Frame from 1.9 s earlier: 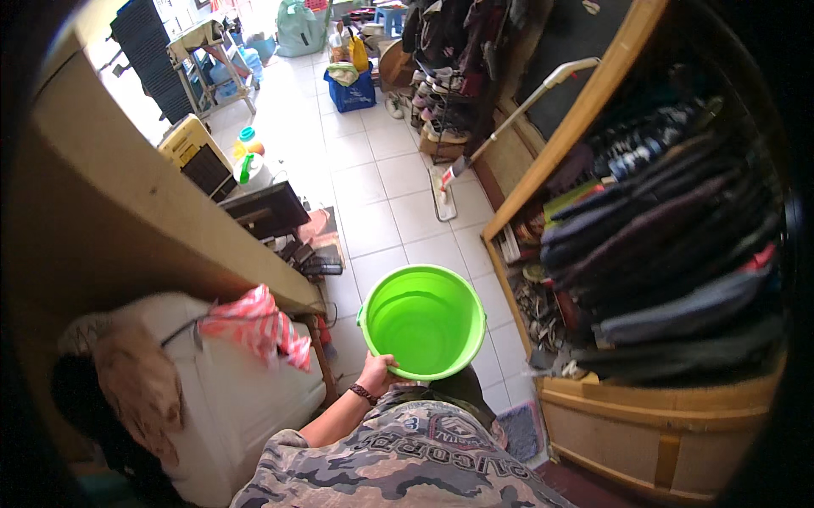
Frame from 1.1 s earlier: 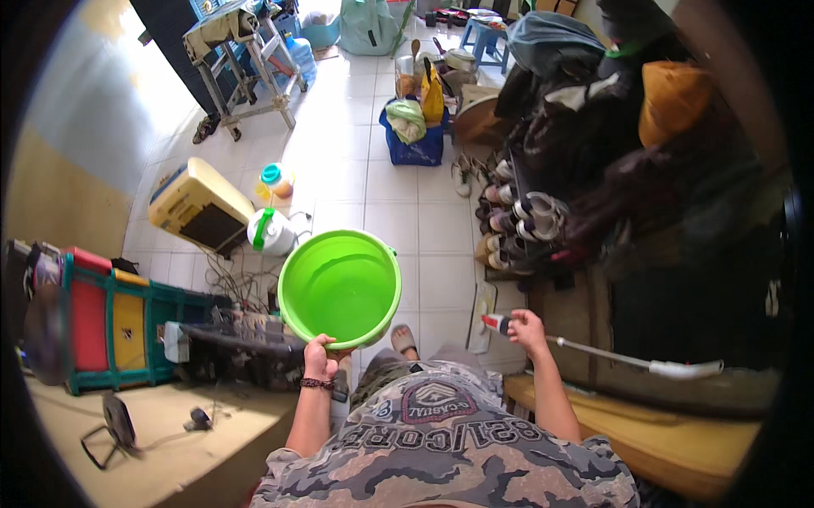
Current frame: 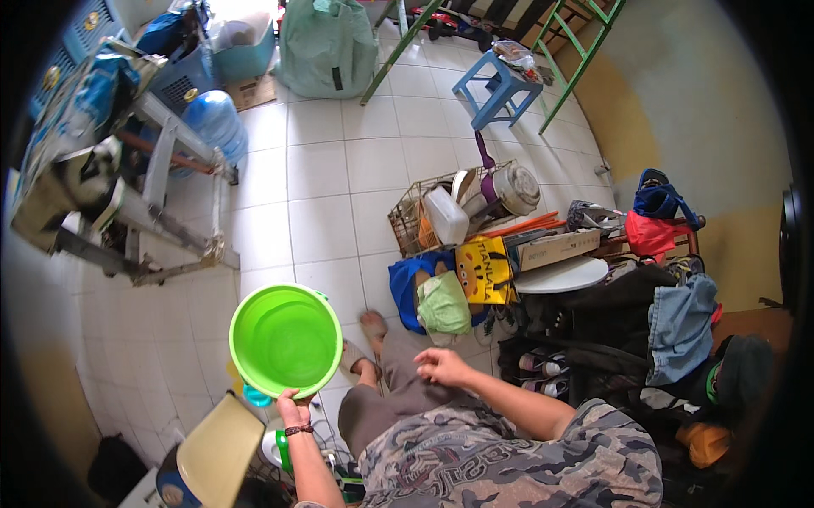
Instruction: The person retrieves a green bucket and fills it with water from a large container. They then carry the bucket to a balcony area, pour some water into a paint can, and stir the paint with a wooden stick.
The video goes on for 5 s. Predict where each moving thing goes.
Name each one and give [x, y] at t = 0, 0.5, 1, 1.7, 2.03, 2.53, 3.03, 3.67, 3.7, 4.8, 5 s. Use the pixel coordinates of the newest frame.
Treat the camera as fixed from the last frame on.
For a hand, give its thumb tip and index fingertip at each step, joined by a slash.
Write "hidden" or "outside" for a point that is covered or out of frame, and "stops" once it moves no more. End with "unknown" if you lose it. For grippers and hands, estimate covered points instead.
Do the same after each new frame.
green plastic bucket: [286, 340] [280, 254] [282, 257] [279, 249] stops
paintbrush with wooden handle: hidden hidden hidden [608, 173] [608, 173] [608, 173] [608, 173] [608, 173] [608, 173] [611, 193] [614, 187]
left hand: [295, 389]/[291, 375] [281, 290]/[278, 285] [275, 295]/[273, 294] [291, 190]/[292, 197] [341, 75]/[336, 82] [528, 76]/[521, 73] [587, 113]/[581, 111] [595, 120]/[593, 120] [595, 123]/[593, 123] [600, 180]/[604, 173] [605, 169]/[606, 163]
right hand: [422, 371]/[418, 363] [385, 316]/[387, 316] [407, 317]/[409, 318] [446, 131]/[448, 131] [499, 109]/[501, 113] [564, 107]/[567, 111] [611, 130]/[608, 134] [610, 171]/[608, 174] [608, 171]/[606, 175] [607, 193]/[603, 194] [609, 186]/[605, 187]

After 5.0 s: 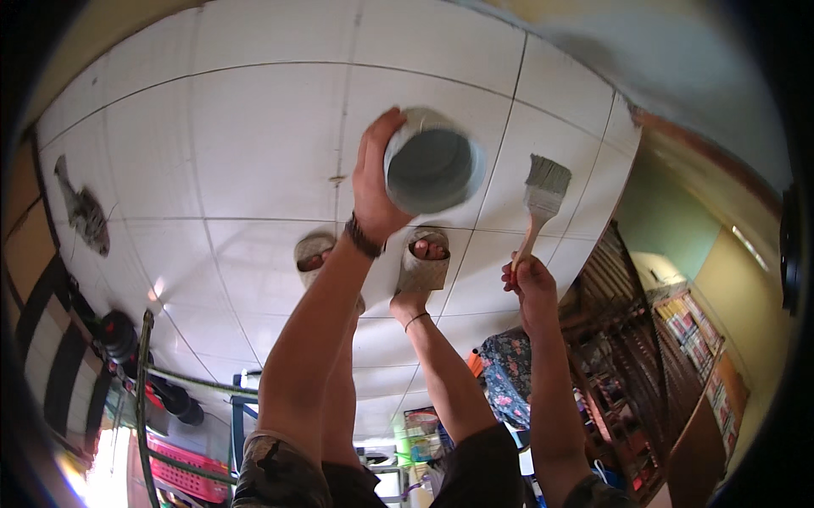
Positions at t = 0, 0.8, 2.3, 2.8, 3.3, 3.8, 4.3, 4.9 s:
gray cut plastic paint cup: [432, 163] outside outside outside outside outside outside outside
paintbrush with wooden handle: [539, 213] outside [227, 450] [230, 452] [230, 445] hidden hidden hidden
left hand: [435, 177]/[395, 118] outside outside outside outside outside outside outside
right hand: [520, 259]/[508, 255] outside [256, 461]/[260, 455] [259, 464]/[251, 456] [255, 453]/[245, 436] [391, 486]/[379, 468] [338, 499]/[332, 492] [353, 506]/[350, 502]

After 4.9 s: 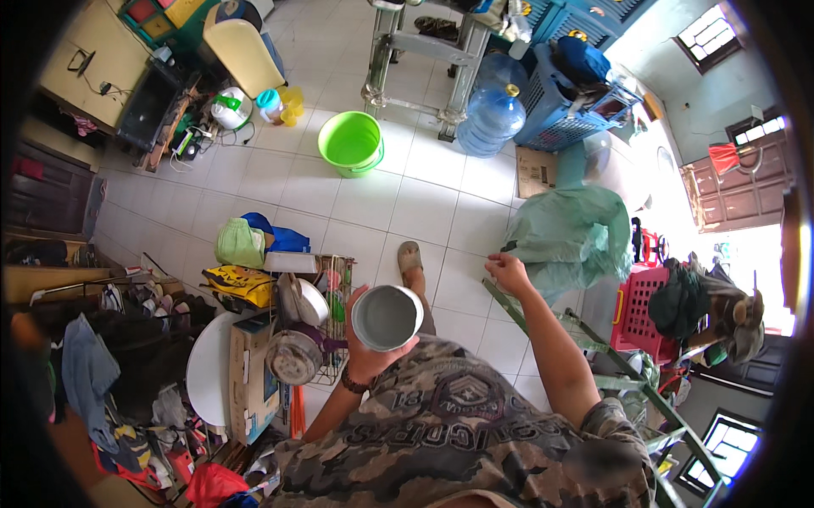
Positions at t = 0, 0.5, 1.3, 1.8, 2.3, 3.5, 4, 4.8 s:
green plastic bucket: [351, 142] [351, 142] [348, 139] [330, 121] [296, 64] outside outside outside
gray cut plastic paint cup: [387, 317] [337, 191] [311, 127] [266, 123] [216, 102] outside outside outside
left hand: [416, 345]/[372, 292] [372, 204]/[332, 176] [328, 127]/[300, 126] [284, 122]/[258, 120] [236, 98]/[213, 95] outside outside outside
right hand: [487, 271]/[491, 264] [418, 177]/[423, 185] [393, 138]/[395, 148] [340, 129]/[342, 133] [312, 55]/[317, 55] outside outside outside

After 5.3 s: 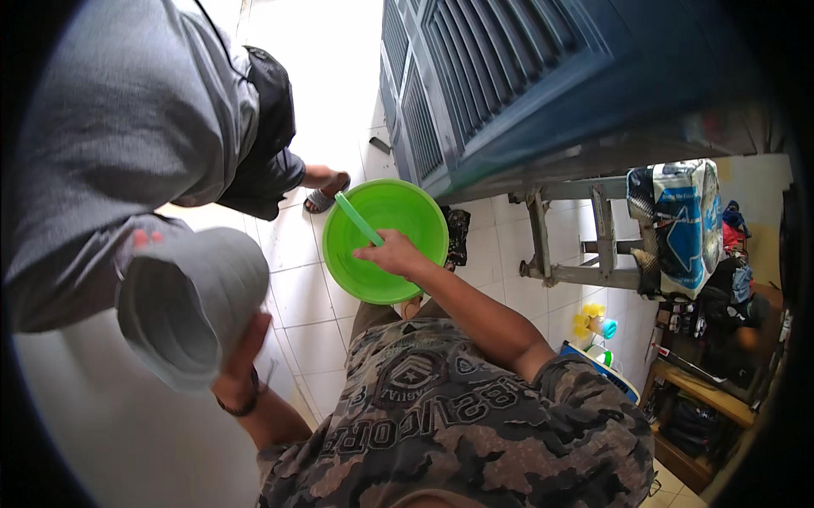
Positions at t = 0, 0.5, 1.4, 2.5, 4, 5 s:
green plastic bucket: [385, 241] [354, 146] outside outside outside outside
gray cut plastic paint cup: [191, 306] [229, 160] outside outside hidden outside
left hand: [264, 304]/[152, 245] [272, 191]/[228, 132] outside outside outside outside
right hand: [355, 254]/[362, 245] [318, 133]/[339, 134] outside outside outside outside

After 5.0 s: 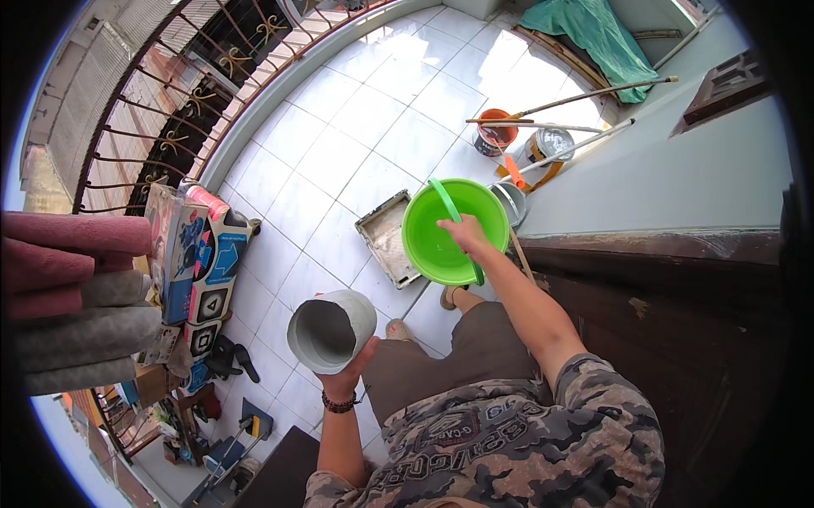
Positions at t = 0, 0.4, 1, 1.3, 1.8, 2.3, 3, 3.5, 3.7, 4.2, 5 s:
green plastic bucket: [455, 231] [443, 171] [433, 161] stops
gray cut plastic paint cup: [331, 331] [379, 257] [379, 217] [366, 206] [366, 203] [362, 207] [385, 200] [388, 205] [387, 207] stops
paint-stained roller tray: [392, 239] [392, 239] [392, 239] [392, 239] [389, 230] [349, 204] stops
black pail of gray paint: [509, 203] [509, 203] [509, 203] [509, 203] [509, 203] [509, 203] [509, 203] [505, 209] [506, 209] [503, 204] [491, 197]
left hand: [377, 344]/[318, 307] [408, 266]/[374, 241] [396, 232]/[378, 208] [386, 218]/[368, 199] [382, 213]/[366, 195] [378, 217]/[361, 199] [400, 212]/[383, 192] [403, 218]/[388, 197] [402, 219]/[386, 198] [403, 224]/[388, 202] [403, 227]/[389, 205]
right hand: [439, 223]/[445, 224] [436, 157]/[439, 162] [446, 126]/[448, 129] [484, 166]/[494, 166] [414, 230]/[418, 231] [436, 229]/[440, 226] [493, 225]/[498, 224] [503, 222]/[510, 222] [500, 223]/[512, 223] [498, 218]/[506, 216] [485, 196]/[497, 190]

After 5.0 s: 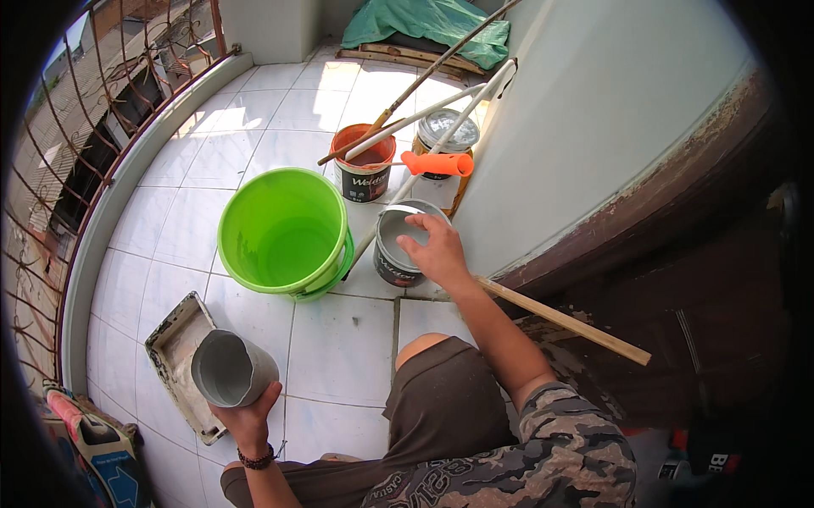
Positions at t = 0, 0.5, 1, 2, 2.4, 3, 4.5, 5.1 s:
gray cut plastic paint cup: [233, 370] [228, 360] [225, 344] [171, 397] [140, 435] [144, 427] [161, 399] [161, 380]
black pail of gray paint: [408, 243] [409, 253] [417, 252] [349, 392] [296, 404] [251, 370] [246, 356] [225, 372]
long wooden stirring stick: [547, 312] [547, 312] [547, 312] [547, 312] [547, 312] [547, 312] [547, 312] [273, 226]
left hand: [278, 385]/[230, 355] [278, 382]/[213, 338] [270, 363]/[210, 323] [222, 414]/[164, 382] [184, 443]/[135, 422] [182, 432]/[140, 416] [199, 403]/[158, 388] [200, 389]/[158, 372]
right hand: [398, 246]/[413, 226] [401, 223]/[428, 224] [424, 215]/[438, 212] [366, 377]/[377, 361] [308, 391]/[313, 378] [265, 355]/[267, 344] [258, 352]/[269, 340] [237, 309]/[242, 302]

